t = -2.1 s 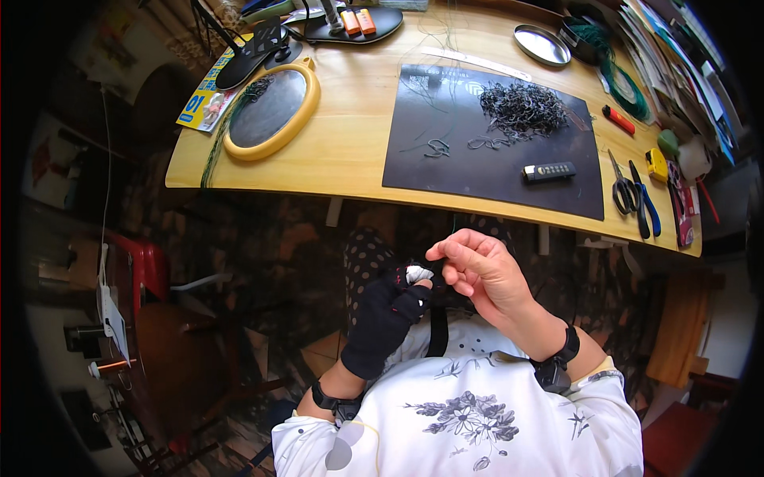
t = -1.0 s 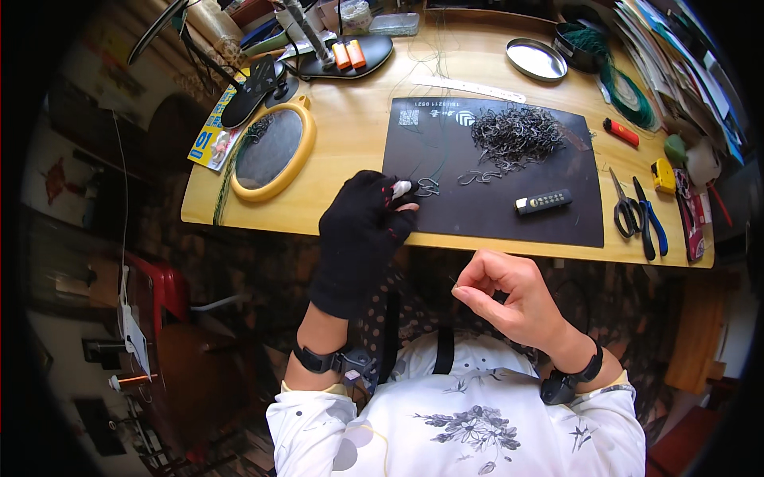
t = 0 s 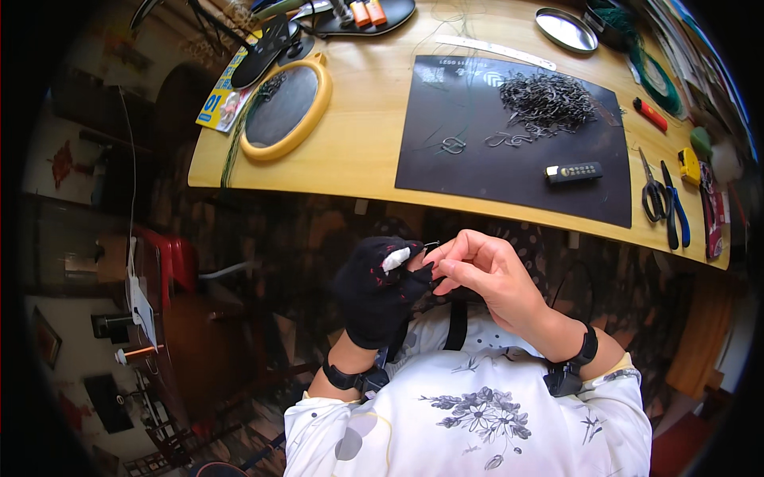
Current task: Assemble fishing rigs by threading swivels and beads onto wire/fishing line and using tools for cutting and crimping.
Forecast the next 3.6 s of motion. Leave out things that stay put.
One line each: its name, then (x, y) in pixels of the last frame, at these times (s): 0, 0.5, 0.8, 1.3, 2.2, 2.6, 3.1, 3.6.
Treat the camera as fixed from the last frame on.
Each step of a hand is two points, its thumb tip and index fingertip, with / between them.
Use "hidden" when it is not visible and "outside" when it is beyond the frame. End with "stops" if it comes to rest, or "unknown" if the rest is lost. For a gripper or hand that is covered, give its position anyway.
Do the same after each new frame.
metal fishing hook: (431, 244) (418, 255) (420, 258) (423, 256) hidden hidden (432, 263) hidden
left hand: (424, 259)/(411, 246) (420, 275)/(401, 260) (421, 276)/(407, 264) (426, 278)/(414, 261) (429, 285)/(423, 267) (425, 282)/(422, 267) (432, 289)/(423, 268) (436, 274)/(434, 253)

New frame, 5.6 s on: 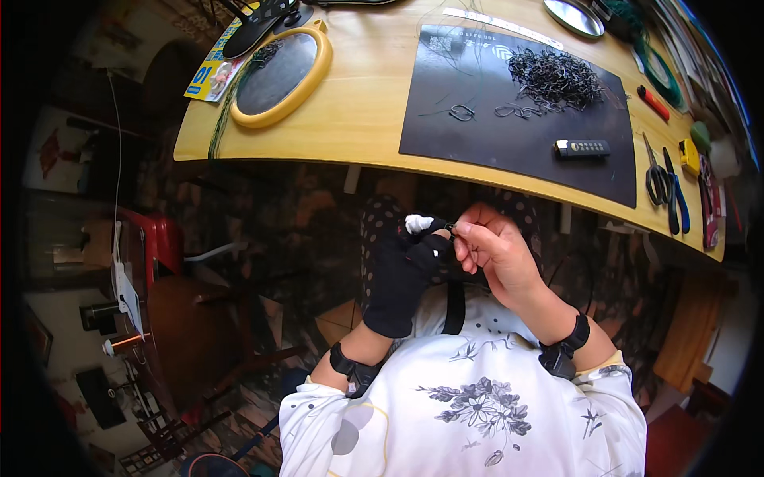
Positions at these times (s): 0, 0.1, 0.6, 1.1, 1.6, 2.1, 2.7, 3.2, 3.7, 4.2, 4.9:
thin green fishing line: (455, 225) (454, 227) (452, 244) (454, 232) (455, 220) (455, 208) (454, 218) (454, 220) (459, 221) (463, 222) (459, 232)
left hand: (439, 234)/(440, 231) (439, 236)/(440, 230) (441, 240)/(441, 230) (439, 229)/(439, 239) (439, 224)/(443, 234) (443, 229)/(441, 233) (450, 237)/(448, 239) (449, 240)/(446, 238) (446, 239)/(442, 237) (456, 267)/(454, 243) (443, 240)/(445, 213)
right hand: (463, 223)/(460, 230) (461, 225)/(458, 231) (462, 234)/(461, 243) (461, 228)/(453, 233) (450, 234)/(454, 229) (457, 230)/(454, 233) (458, 231)/(454, 233) (460, 231)/(457, 234) (458, 231)/(455, 237) (467, 227)/(465, 228) (472, 232)/(471, 236)

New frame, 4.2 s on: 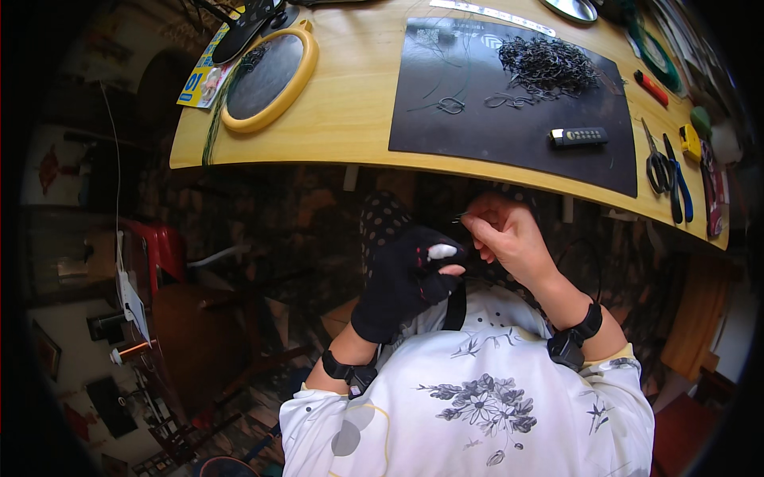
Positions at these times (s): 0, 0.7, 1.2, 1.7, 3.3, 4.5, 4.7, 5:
metal fishing hook: (457, 218) (456, 228) (457, 235) (459, 236) (463, 224) (460, 236) (461, 238) (463, 227)
thin green fishing line: (460, 217) (455, 228) hidden hidden (462, 218) (460, 230) (454, 233) (461, 219)
left hand: (454, 263)/(451, 238) (440, 235)/(440, 209) (462, 243)/(451, 215) (463, 244)/(454, 220) (441, 246)/(455, 219) (442, 236)/(444, 206) (444, 241)/(445, 230) (442, 246)/(457, 217)
right hand: (463, 222)/(462, 222) (468, 227)/(468, 230) (465, 229)/(466, 233) (466, 230)/(466, 234) (472, 225)/(479, 222) (474, 235)/(482, 228) (476, 235)/(483, 229) (475, 228)/(484, 222)

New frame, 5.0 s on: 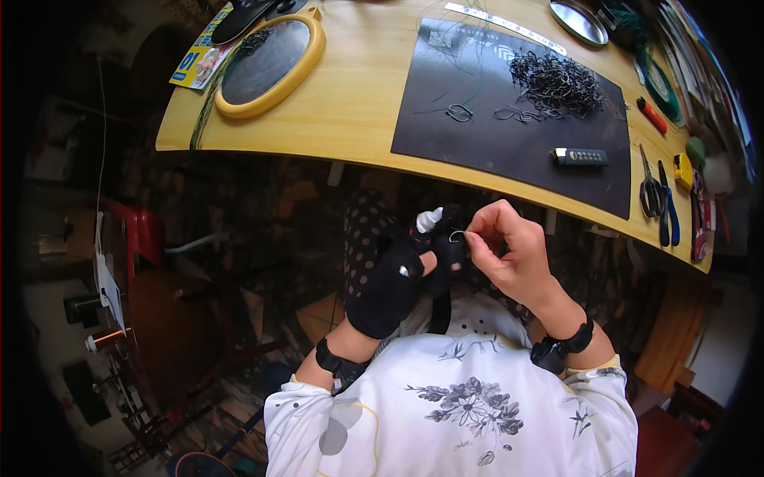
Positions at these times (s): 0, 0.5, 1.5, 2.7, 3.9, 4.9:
left hand: (435, 253)/(450, 224) (434, 237)/(436, 206) (428, 237)/(438, 225) (436, 236)/(432, 204) (459, 257)/(460, 213) (429, 238)/(432, 218)

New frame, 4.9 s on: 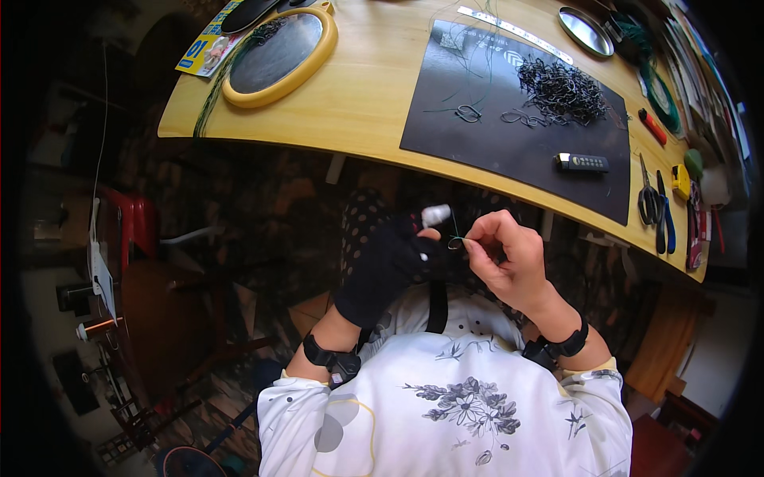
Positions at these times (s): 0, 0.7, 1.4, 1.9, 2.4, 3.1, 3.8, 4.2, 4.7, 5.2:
metal fishing hook: (455, 242) (456, 237) (453, 239) (459, 228) (457, 240) (453, 237) (454, 234) (430, 223) (461, 241) (469, 244)
thin green fishing line: (455, 224) (457, 226) (453, 226) (445, 223) (454, 226) (453, 227) (459, 234) (480, 226) (478, 237) (473, 244)
left hand: (431, 236)/(434, 218) (430, 235)/(433, 217) (428, 226)/(436, 215) (432, 235)/(447, 222) (446, 242)/(443, 200) (439, 237)/(438, 199) (441, 237)/(427, 203) (417, 225)/(398, 208) (446, 240)/(434, 210) (454, 248)/(455, 249)
right hand: (467, 243)/(478, 238) (469, 238)/(477, 234) (467, 238)/(476, 234) (471, 227)/(477, 225) (472, 240)/(479, 237) (473, 238)/(477, 233) (475, 237)/(477, 234) (545, 234)/(547, 231) (504, 245)/(500, 235) (484, 250)/(489, 243)

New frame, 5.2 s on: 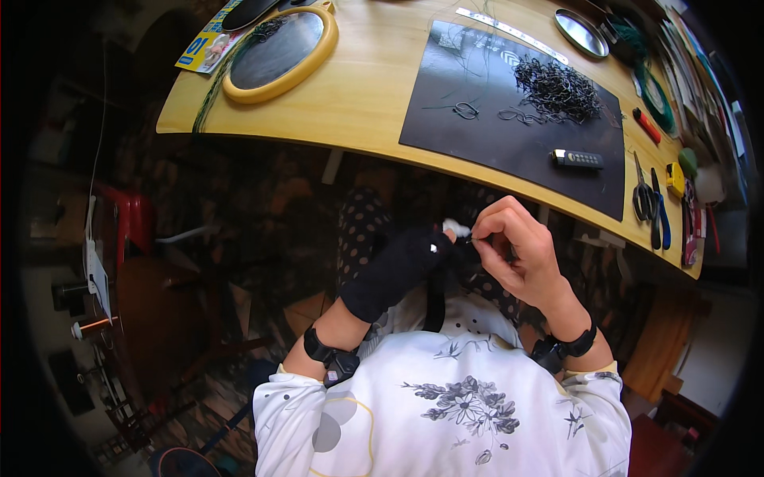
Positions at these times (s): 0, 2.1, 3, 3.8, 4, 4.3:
metal fishing hook: (466, 240) (466, 229) (466, 229) (441, 224) (436, 223) (427, 221)
thin green fishing line: (470, 240) (454, 227) (457, 227) hidden hidden hidden
left hand: (451, 244)/(452, 245) (444, 234)/(446, 243) (447, 234)/(443, 227) (451, 247)/(445, 237) (436, 234)/(428, 225) (420, 225)/(412, 223)
right hand: (480, 245)/(486, 238) (473, 236)/(481, 233) (481, 232)/(485, 225) (469, 248)/(474, 244) (468, 265)/(472, 262) (650, 221)/(663, 221)

